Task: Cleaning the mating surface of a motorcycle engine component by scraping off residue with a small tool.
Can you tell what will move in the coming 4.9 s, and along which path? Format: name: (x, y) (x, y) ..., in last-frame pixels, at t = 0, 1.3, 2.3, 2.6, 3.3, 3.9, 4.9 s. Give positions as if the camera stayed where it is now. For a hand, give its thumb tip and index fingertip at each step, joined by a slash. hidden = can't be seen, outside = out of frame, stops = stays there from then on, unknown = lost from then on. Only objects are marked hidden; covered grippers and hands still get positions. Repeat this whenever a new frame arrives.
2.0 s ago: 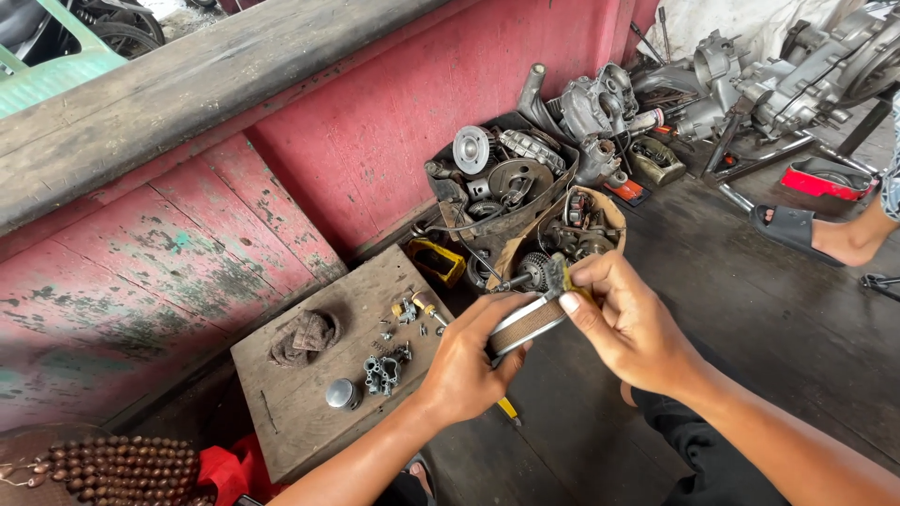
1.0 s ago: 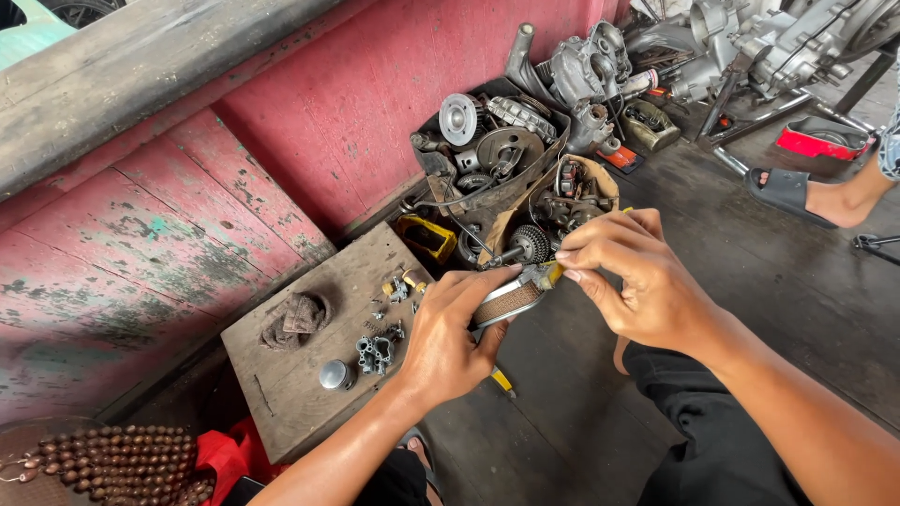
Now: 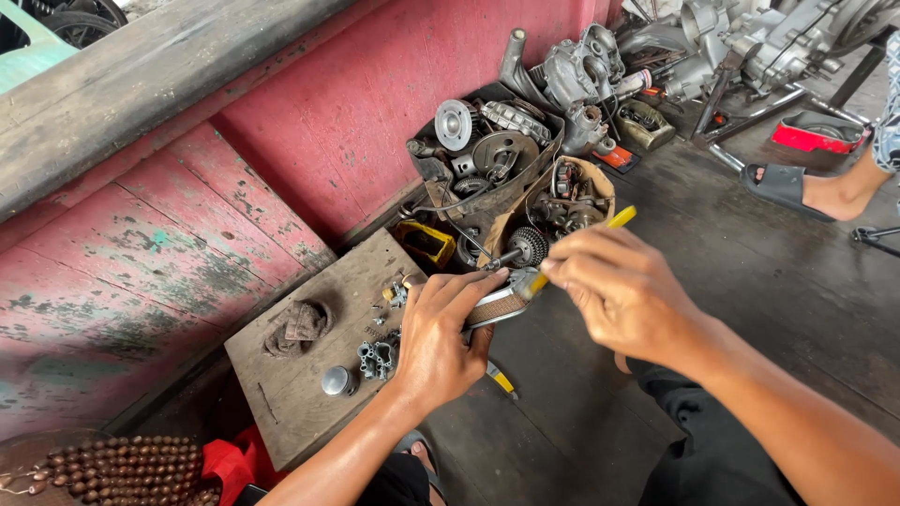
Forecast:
oval grey air filter: (496, 305) (493, 299) (494, 303) (487, 298) (487, 298) (474, 283) (479, 291)
yellow toothbrush: (577, 250) (564, 263) (565, 271) (565, 265) (586, 239) (587, 250) (598, 247)
left hand: (490, 322)/(504, 277) (506, 307)/(503, 281) (503, 307)/(494, 292) (498, 304)/(485, 290) (477, 320)/(462, 296) (474, 299)/(445, 274) (483, 304)/(458, 287)
right hand: (557, 270)/(559, 289) (550, 279)/(549, 296) (544, 285)/(551, 305) (547, 276)/(553, 297) (586, 242)/(585, 239) (575, 254)/(573, 252) (573, 259)/(577, 274)

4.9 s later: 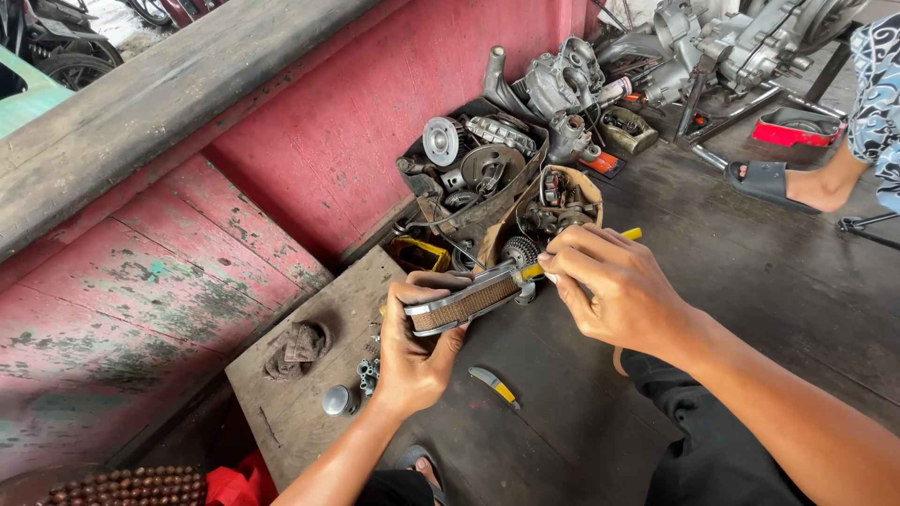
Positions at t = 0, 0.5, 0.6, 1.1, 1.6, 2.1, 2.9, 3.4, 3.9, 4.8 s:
oval grey air filter: (464, 304) (467, 308) (465, 305) (468, 313) (468, 309) (474, 297) (483, 292) (484, 302) (479, 303) (488, 308)
yellow toothbrush: (577, 254) (561, 274) (573, 258) (559, 278) (568, 271) (579, 237) (565, 269) (561, 280) (568, 270) (569, 287)
left hand: (469, 316)/(442, 301) (477, 319)/(453, 304) (472, 317)/(446, 305) (481, 322)/(462, 307) (475, 322)/(452, 309) (469, 315)/(445, 297) (467, 309)/(472, 262) (466, 315)/(479, 290) (467, 314)/(474, 289) (471, 337)/(469, 287)
right hand: (554, 268)/(558, 281) (535, 286)/(541, 301) (546, 271)/(554, 286) (533, 294)/(540, 311) (543, 284)/(551, 302) (578, 245)/(576, 236) (550, 277)/(543, 261) (540, 292)/(539, 296) (546, 286)/(546, 297) (549, 290)/(543, 280)

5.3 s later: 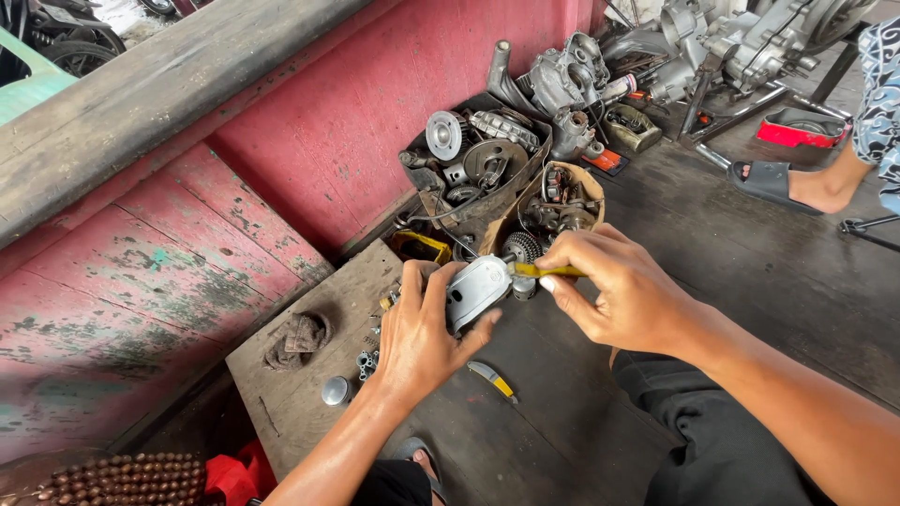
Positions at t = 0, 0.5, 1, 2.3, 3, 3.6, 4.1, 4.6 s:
oval grey air filter: (475, 292) (475, 290) (484, 294) (481, 287) (500, 299) (500, 307) (499, 298) (483, 292)
yellow toothbrush: (562, 271) (554, 275) (563, 291) (561, 227) (575, 235) (561, 257) (575, 236) (586, 238)
left hand: (498, 312)/(462, 265) (491, 312)/(467, 254) (502, 325)/(472, 259) (497, 321)/(466, 260) (511, 333)/(482, 273) (516, 337)/(491, 277) (509, 332)/(483, 275) (494, 323)/(467, 266)
right hand: (551, 274)/(544, 274) (537, 271)/(550, 285) (520, 296)/(527, 306) (524, 251)/(526, 261) (545, 258)/(540, 265) (532, 281)/(528, 288) (543, 264)/(539, 265) (550, 260)/(562, 272)

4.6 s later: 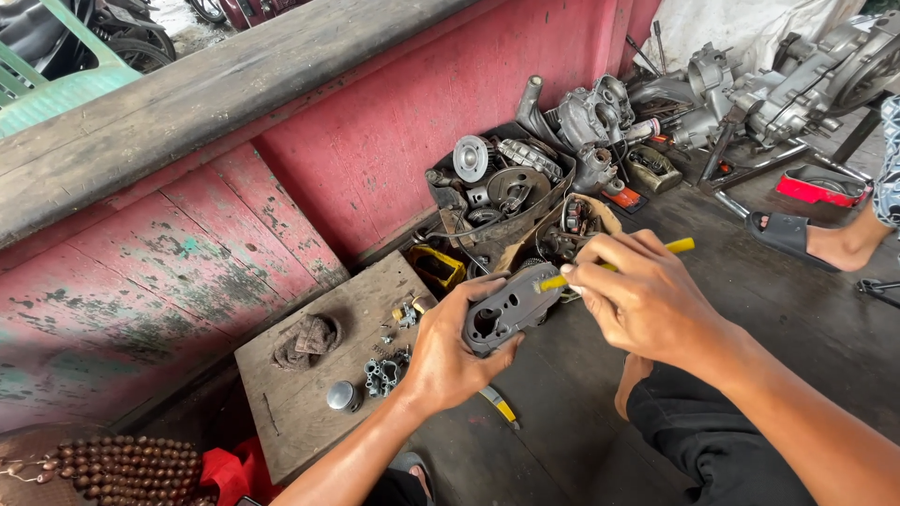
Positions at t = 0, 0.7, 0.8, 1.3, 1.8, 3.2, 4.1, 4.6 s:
yellow toothbrush: (615, 266) (601, 288) (611, 272) (607, 272) (594, 281) (586, 281) (615, 271) (593, 289)
left hand: (519, 339)/(498, 281) (522, 337)/(498, 278) (519, 336)/(494, 279) (522, 338)/(495, 283) (526, 341)/(502, 281) (534, 342)/(503, 279) stops
right hand: (577, 284)/(588, 297) (563, 304)/(572, 318) (575, 289)/(579, 303) (575, 294)/(575, 310) (566, 306)/(564, 319) (563, 313)/(555, 320) (571, 291)/(576, 301) (557, 307)/(561, 318)

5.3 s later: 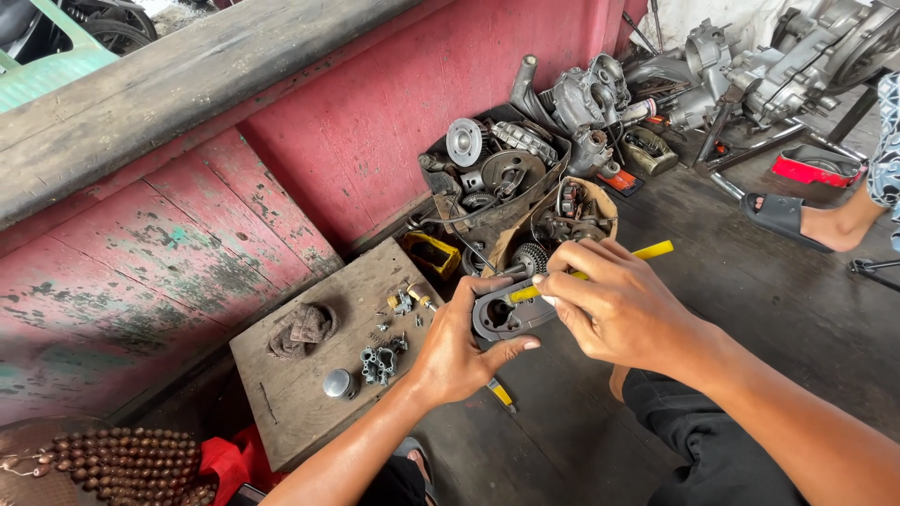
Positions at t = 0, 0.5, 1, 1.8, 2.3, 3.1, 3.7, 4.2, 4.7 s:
yellow toothbrush: (589, 273) (600, 264) (581, 261) (574, 288) (566, 302) (563, 310) (571, 309) (575, 319) (567, 351)
left hand: (533, 337)/(503, 280) (532, 336)/(503, 278) (523, 329)/(492, 269) (468, 288)/(481, 240) (476, 280)/(492, 227) (472, 277)/(500, 231) (473, 270)/(503, 229) stops
right hand: (551, 291)/(558, 306) (560, 282)/(568, 297) (571, 262)/(564, 267) (553, 284)/(550, 282) (541, 292)/(543, 300) (536, 304)/(550, 321) (540, 291)/(557, 315) (535, 317)/(548, 334) (527, 353)/(538, 370)

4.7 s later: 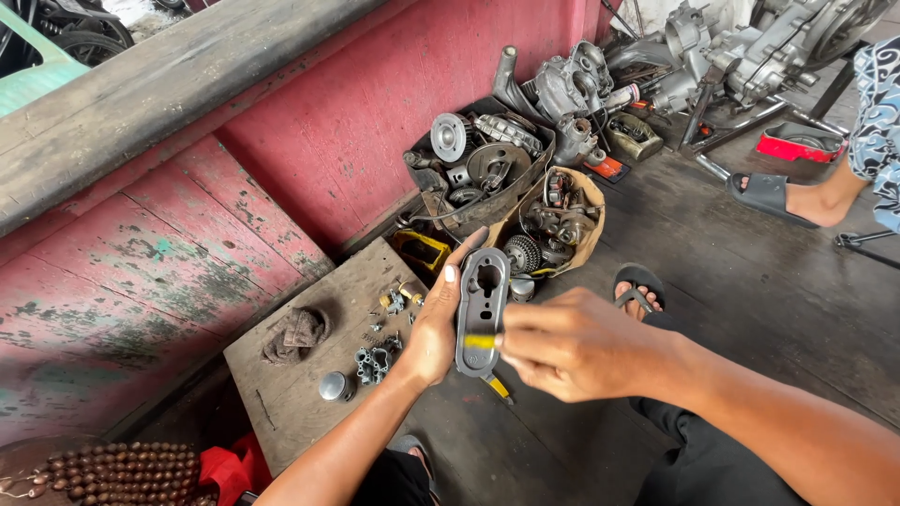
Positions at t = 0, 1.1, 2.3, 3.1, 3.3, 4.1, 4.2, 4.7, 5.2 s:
oval grey air filter: (482, 312) (468, 302) (464, 292) (465, 293) (463, 291) (463, 289) (463, 289) (462, 290) (475, 294)
yellow toothbrush: (551, 344) (545, 341) (562, 309) (563, 311) (563, 317) (563, 319) (555, 338) (553, 336) (546, 336)
left hand: (451, 264)/(480, 224) (441, 265)/(470, 243) (441, 262)/(468, 244) (440, 262)/(469, 245) (438, 258)/(469, 241) (436, 256)/(473, 254) (435, 256)/(471, 254) (436, 259)/(469, 253) (450, 264)/(484, 265)
right hand: (512, 349)/(523, 365) (503, 344)/(506, 355) (522, 318)/(527, 329) (526, 324)/(532, 335) (526, 326)/(530, 340) (527, 326)/(535, 345) (522, 345)/(524, 365) (525, 340)/(535, 365) (515, 338)/(517, 363)

